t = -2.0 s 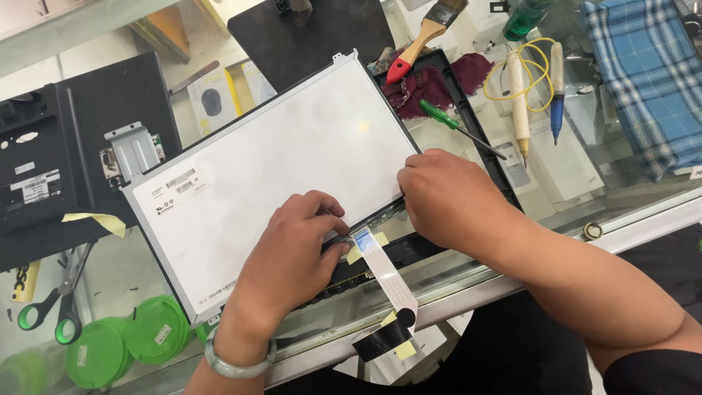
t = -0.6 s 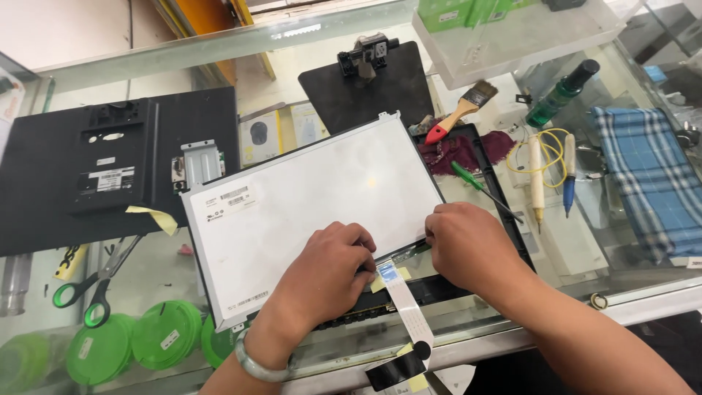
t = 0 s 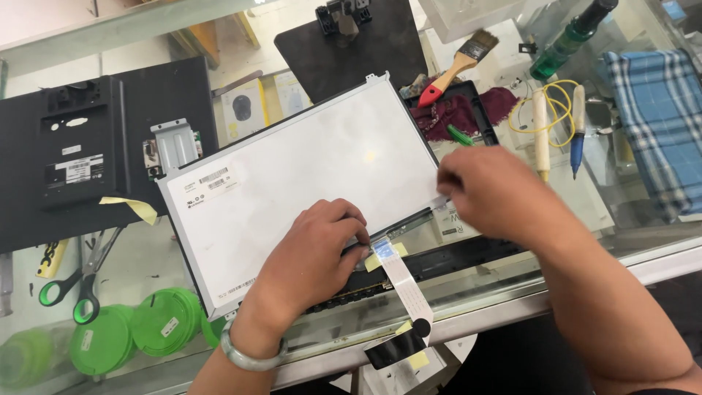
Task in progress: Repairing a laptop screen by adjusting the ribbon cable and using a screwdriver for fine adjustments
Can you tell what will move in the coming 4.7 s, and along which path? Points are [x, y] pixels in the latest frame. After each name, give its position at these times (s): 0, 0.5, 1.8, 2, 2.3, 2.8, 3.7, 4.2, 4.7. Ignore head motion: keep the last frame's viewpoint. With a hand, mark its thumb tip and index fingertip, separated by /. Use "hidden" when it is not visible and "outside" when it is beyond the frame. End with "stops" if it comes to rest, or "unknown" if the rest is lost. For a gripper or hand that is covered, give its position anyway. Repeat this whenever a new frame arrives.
white ribbon cable with tape: [412, 296] [412, 296] [355, 208] [339, 186] [341, 182] [346, 181] [364, 207] [360, 213] [373, 217]
left hand: [361, 251]/[361, 247] [356, 246]/[364, 238] [345, 243]/[355, 230] [362, 266]/[360, 238] [364, 258]/[361, 227] [372, 220]/[366, 209] [366, 219]/[359, 196] [367, 215]/[328, 171] [346, 228]/[314, 184]
right hand: [451, 188]/[452, 191] [436, 209]/[447, 205] [393, 224]/[390, 229] [380, 214]/[386, 225] [386, 207]/[386, 219] [386, 203]/[390, 219] [384, 191]/[397, 216] [385, 205]/[380, 217] [391, 216]/[421, 222]

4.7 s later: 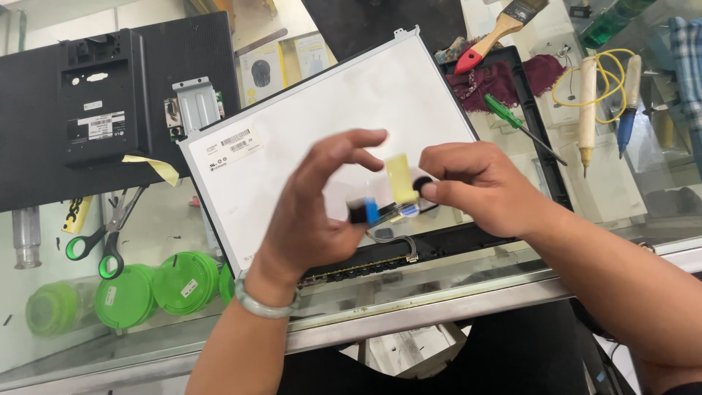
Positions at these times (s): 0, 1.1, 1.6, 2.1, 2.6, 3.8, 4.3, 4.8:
white LCD screen panel: [331, 148] [331, 148] [333, 147] [335, 149] [338, 151] [322, 141] [360, 107] [366, 99]
white ribbon cable with tape: [408, 187] [441, 267] [442, 266] [442, 268] [438, 269] [438, 269] [467, 289] [518, 287]
left hand: [376, 198]/[355, 145] [375, 209]/[392, 178] [368, 203]/[390, 176] [369, 217]/[393, 177] [212, 173]/[202, 172] [166, 134]/[166, 144] [145, 113]/[166, 90] [168, 179]/[207, 164]
right hand: [424, 188]/[455, 195] [418, 228]/[415, 211] [420, 226]/[409, 213] [420, 230]/[408, 215] [442, 136]/[453, 100] [476, 100]/[481, 91] [534, 57]/[522, 45] [529, 48]/[511, 42]

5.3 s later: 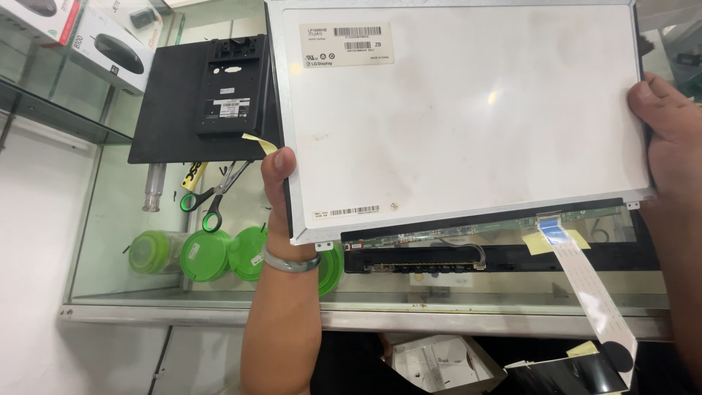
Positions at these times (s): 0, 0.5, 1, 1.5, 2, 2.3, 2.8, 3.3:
white LCD screen panel: [463, 116] [457, 104] [487, 69] [481, 72] [478, 75] [474, 81] [446, 96] [443, 92]
white ribbon cable with tape: [599, 304] [611, 293] [535, 259] [527, 256] [531, 257] [564, 268] [598, 229] [590, 268]
left hand: [289, 147]/[335, 120] [228, 138]/[322, 93] [347, 142]/[333, 120] [350, 148]/[336, 145] [349, 152]/[340, 150] [362, 170]/[320, 141] [382, 185]/[348, 131] [372, 169]/[337, 120]
right hand: [637, 86]/[611, 77] [622, 91]/[598, 103] [655, 89]/[619, 77] [645, 84]/[610, 59] [642, 89]/[603, 64] [636, 83]/[603, 61] [596, 103]/[565, 102] [584, 98]/[549, 101]

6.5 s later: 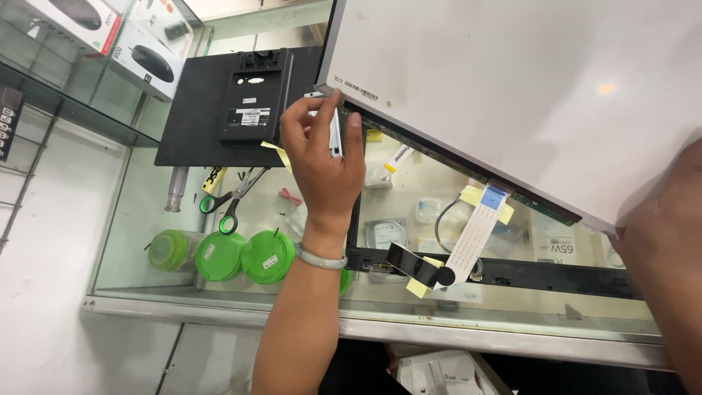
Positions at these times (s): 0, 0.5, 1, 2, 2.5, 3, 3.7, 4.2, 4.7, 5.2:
white LCD screen panel: [532, 82] [529, 88] [526, 88] [547, 75] [497, 114] [492, 134] [490, 144] stops
white ribbon cable with tape: [466, 250] [455, 239] [467, 240] [510, 251] [525, 258] [558, 260] [576, 276] stops
left hand: [353, 115]/[337, 94] [360, 117]/[342, 115] [354, 117]/[342, 118] [371, 128]/[357, 121] [366, 161]/[359, 164] [371, 189]/[366, 191] [373, 200]/[376, 203] [361, 198]/[371, 198] [376, 204]/[375, 200] [378, 204]/[373, 209]

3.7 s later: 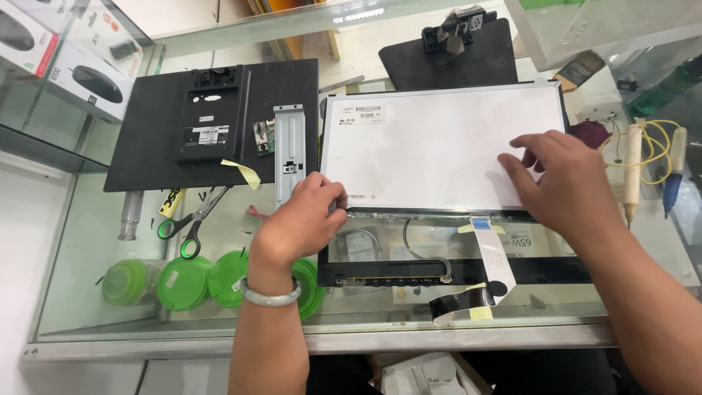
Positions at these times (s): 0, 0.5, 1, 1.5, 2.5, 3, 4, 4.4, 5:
left hand: [338, 211]/[342, 213] [326, 210]/[337, 209] [342, 214]/[342, 211] [345, 214]/[340, 220] [359, 237]/[357, 241] [355, 232]/[367, 230] [366, 235]/[364, 238] [371, 242]/[370, 244] [384, 242]/[378, 228]
right hand: [504, 159]/[514, 142] [497, 162]/[502, 154] [496, 165]/[500, 156] [494, 167]/[496, 160] [492, 179]/[496, 159] stops

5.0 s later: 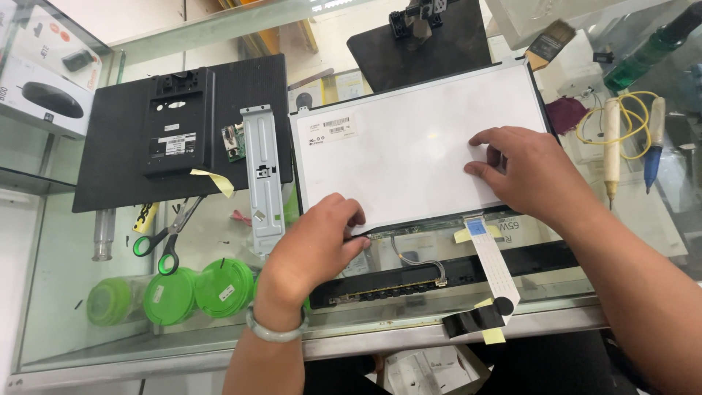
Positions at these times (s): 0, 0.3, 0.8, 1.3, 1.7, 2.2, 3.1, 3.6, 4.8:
white LCD screen panel: [423, 149] [423, 148] [423, 149] [423, 149] [423, 149] [424, 150] [431, 151] [436, 157] [432, 169]
left hand: [365, 241]/[357, 226] [362, 231]/[362, 233] [361, 232]/[353, 240] [361, 234]/[356, 237] [361, 238]/[362, 240] [365, 245]/[366, 247] [371, 239]/[361, 241] [411, 251]/[401, 245] [411, 246]/[403, 244]
right hand: [469, 168]/[473, 146] [469, 169]/[473, 147] [469, 169]/[473, 148] [470, 168]/[473, 147] [469, 169]/[473, 148] [469, 170]/[466, 148] [419, 231]/[421, 233] [425, 237]/[425, 248] [449, 233]/[453, 244]

